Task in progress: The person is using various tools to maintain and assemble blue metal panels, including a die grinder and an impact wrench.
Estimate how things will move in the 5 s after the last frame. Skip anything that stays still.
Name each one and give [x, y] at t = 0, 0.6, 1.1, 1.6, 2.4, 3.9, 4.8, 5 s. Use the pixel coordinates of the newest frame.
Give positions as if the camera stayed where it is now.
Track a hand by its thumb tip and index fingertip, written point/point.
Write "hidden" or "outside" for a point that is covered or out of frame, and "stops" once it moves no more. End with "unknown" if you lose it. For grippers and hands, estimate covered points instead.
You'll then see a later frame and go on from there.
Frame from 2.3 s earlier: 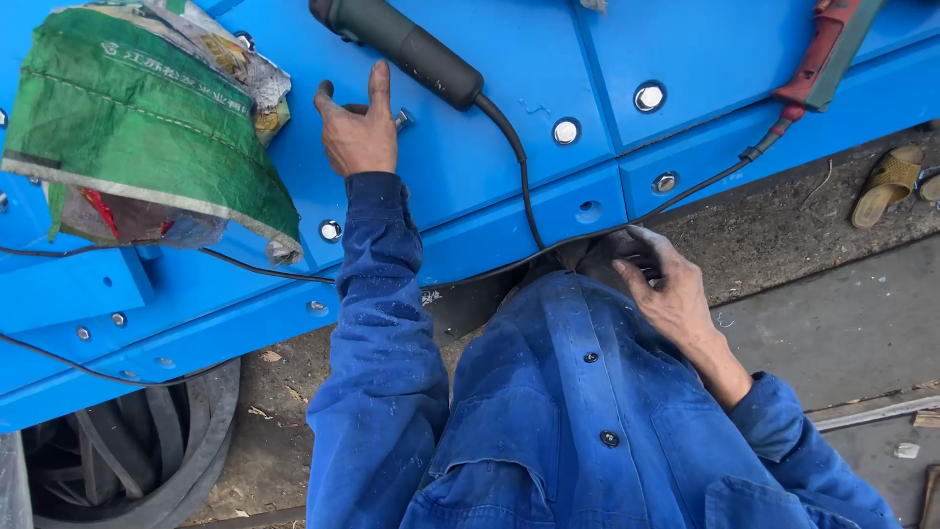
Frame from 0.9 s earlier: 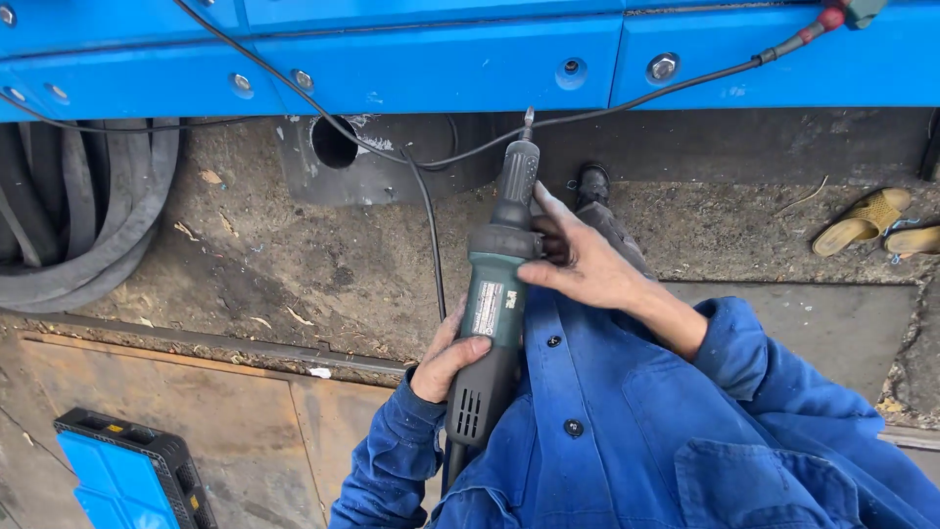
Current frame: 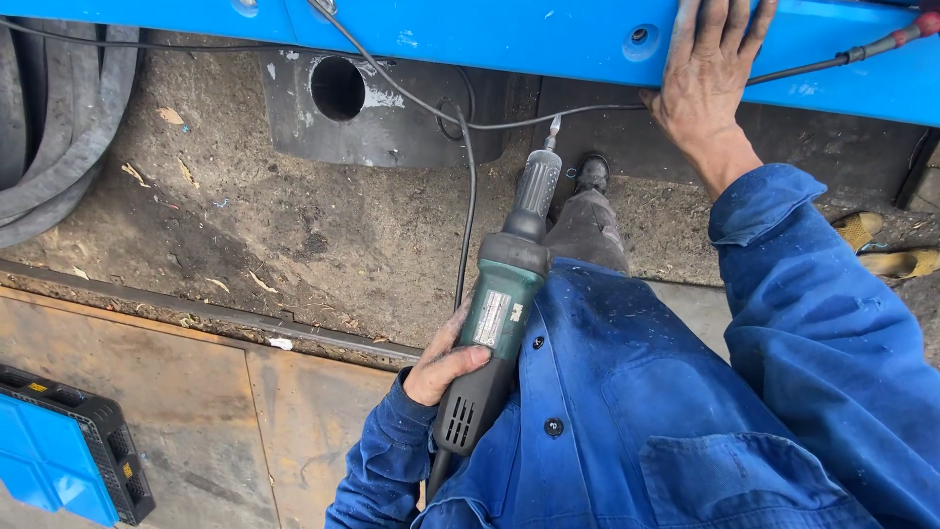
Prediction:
green and black die grinder: [508, 291] [513, 292] [528, 281] [527, 268] [491, 277] [481, 286] [485, 278] [483, 278]
left hand: [480, 352]/[489, 296] [481, 358]/[493, 296] [497, 352]/[503, 286] [502, 336]/[509, 269] [478, 333]/[494, 280] [446, 315]/[504, 315] [465, 299]/[523, 320] [465, 297]/[521, 314]
right hand: [654, 93]/outside [661, 91]/[705, 0] [655, 72]/[687, 31] unknown

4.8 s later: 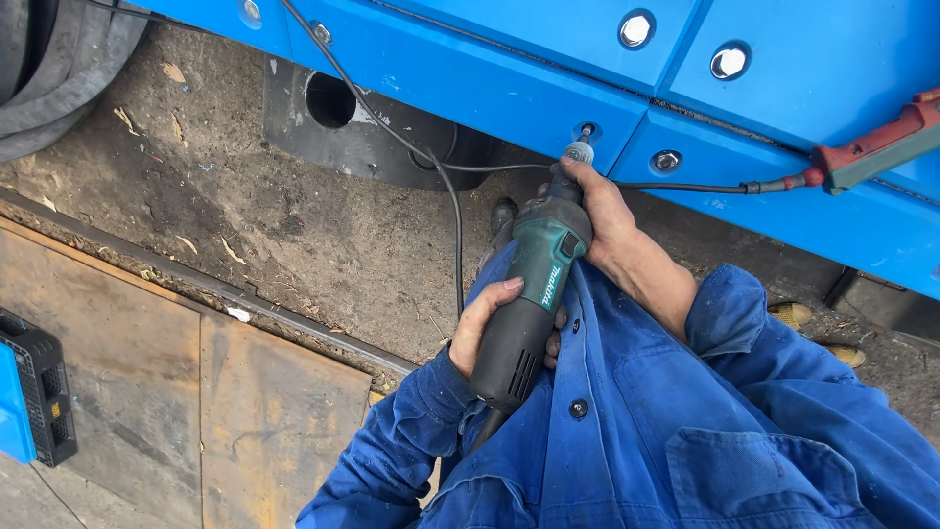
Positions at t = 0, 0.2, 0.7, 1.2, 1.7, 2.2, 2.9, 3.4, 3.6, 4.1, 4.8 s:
left hand: [510, 280]/[558, 313] [511, 278]/[558, 306] [513, 281]/[560, 318] [521, 282]/[565, 323] [531, 280]/[567, 323] [526, 279]/[568, 321] [531, 281]/[567, 319] stops

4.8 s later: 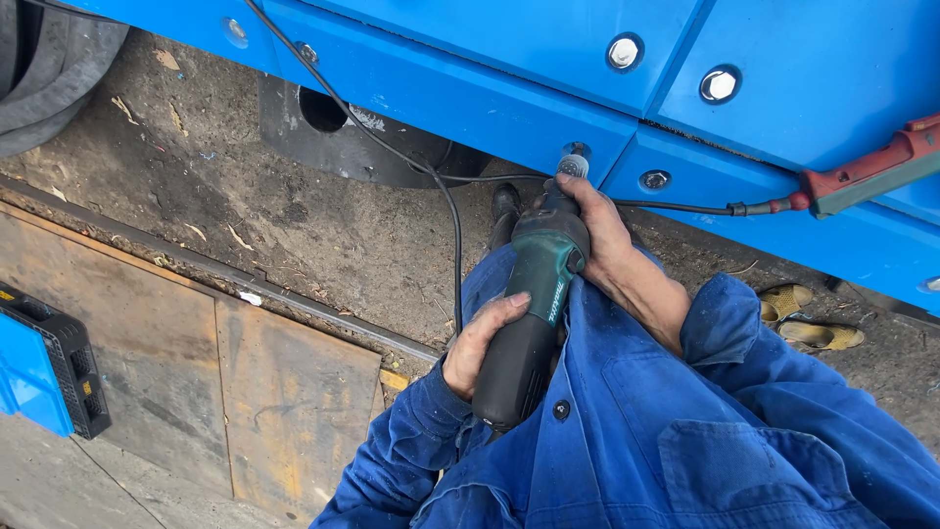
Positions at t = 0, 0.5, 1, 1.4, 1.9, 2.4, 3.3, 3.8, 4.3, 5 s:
left hand: [519, 294]/[551, 329] [513, 300]/[550, 333] [514, 300]/[551, 333] [515, 303]/[551, 338] [508, 302]/[548, 336] [513, 301]/[548, 335] [514, 291]/[556, 327] [512, 294]/[554, 318] [510, 304]/[540, 312] [516, 302]/[538, 308]
right hand: [564, 178]/[546, 187] [560, 180]/[544, 189] [559, 179]/[544, 185] [562, 177]/[546, 183] [552, 179]/[538, 184] [558, 169]/[546, 175] [558, 158]/[545, 164] [550, 164]/[538, 173] [550, 170]/[535, 181] [545, 170]/[531, 182]

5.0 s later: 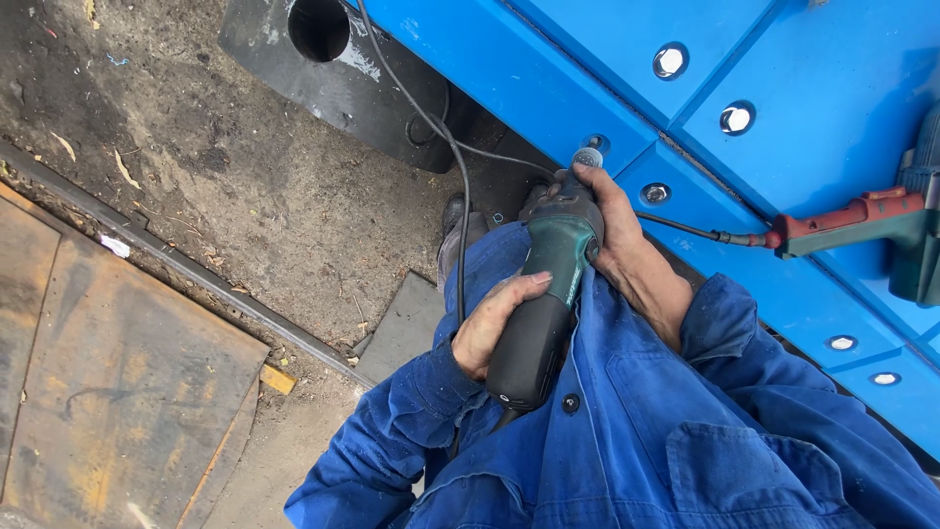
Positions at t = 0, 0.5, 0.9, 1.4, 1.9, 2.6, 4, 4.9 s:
green and black die grinder: [555, 260] [561, 257] [565, 257] [571, 253] [578, 249] [596, 239] outside outside
left hand: [541, 277]/[553, 290] [540, 278]/[553, 288] [536, 278]/[548, 288] [544, 272]/[553, 284] [551, 268]/[559, 283] [533, 236]/[540, 279] outside outside
right hand: [580, 165]/[558, 174] [581, 166]/[560, 174] [581, 169]/[561, 177] [586, 168]/[563, 173] [593, 167]/[572, 172] [614, 151]/[600, 140] [676, 156]/[693, 157] [650, 241]/[653, 239]

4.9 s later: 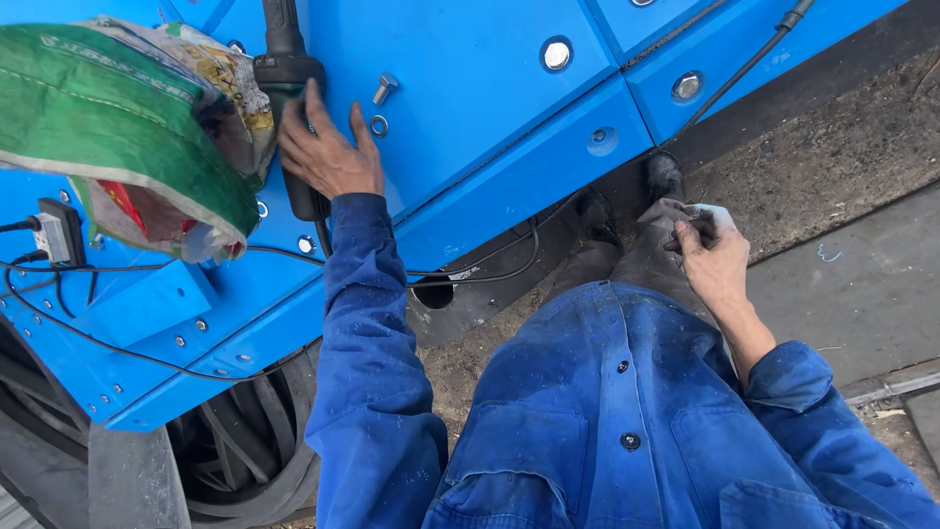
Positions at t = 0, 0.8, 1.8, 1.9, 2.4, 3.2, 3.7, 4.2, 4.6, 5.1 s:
green and black die grinder: [294, 103] [282, 74] stops
silver hex bolt: [385, 88] [385, 88] [385, 88] [385, 88] [563, 150] [639, 242] [620, 277] [605, 217] [589, 91] [582, 79]
small metal washer: [379, 126] hidden [347, 111] [362, 112] [506, 132] hidden hidden hidden hidden hidden
left hand: [356, 107]/[306, 84] [354, 124]/[339, 110] [357, 100]/[349, 101] [372, 100]/[366, 101] [505, 119]/[504, 114] [610, 240]/[617, 234] [595, 266]/[603, 254] [590, 223]/[591, 200] [540, 172]/[486, 95] [538, 162]/[482, 97]
right hand: [678, 223]/[684, 212] [697, 228]/[702, 218] [681, 220]/[684, 208] [652, 213]/[658, 192] [554, 143]/[569, 145] [637, 244]/[641, 220] [626, 289]/[623, 260] [602, 223]/[615, 208] [587, 114]/[602, 92] [581, 104]/[583, 82]

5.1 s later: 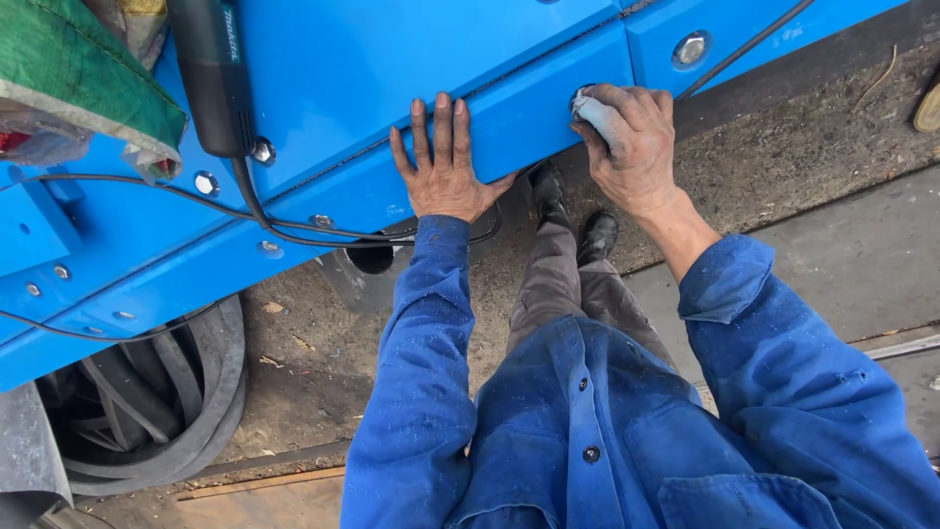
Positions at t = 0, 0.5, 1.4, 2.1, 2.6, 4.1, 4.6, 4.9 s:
silver hex bolt: [580, 103] [576, 97] [572, 83] [567, 83] [565, 72] [595, 78] [581, 119] hidden
left hand: [520, 173]/[462, 108] [516, 170]/[463, 105] [522, 160]/[465, 96] [522, 156]/[461, 94] [520, 154]/[459, 93] [527, 161]/[469, 91] [562, 184]/[498, 110] [616, 164]/[549, 100]
right hand: [575, 127]/[580, 106] [585, 117]/[592, 98] [582, 97]/[604, 91] [584, 102]/[595, 78] [582, 93]/[588, 70] [596, 86]/[625, 79] [686, 103]/[667, 121] [653, 136]/[637, 149]

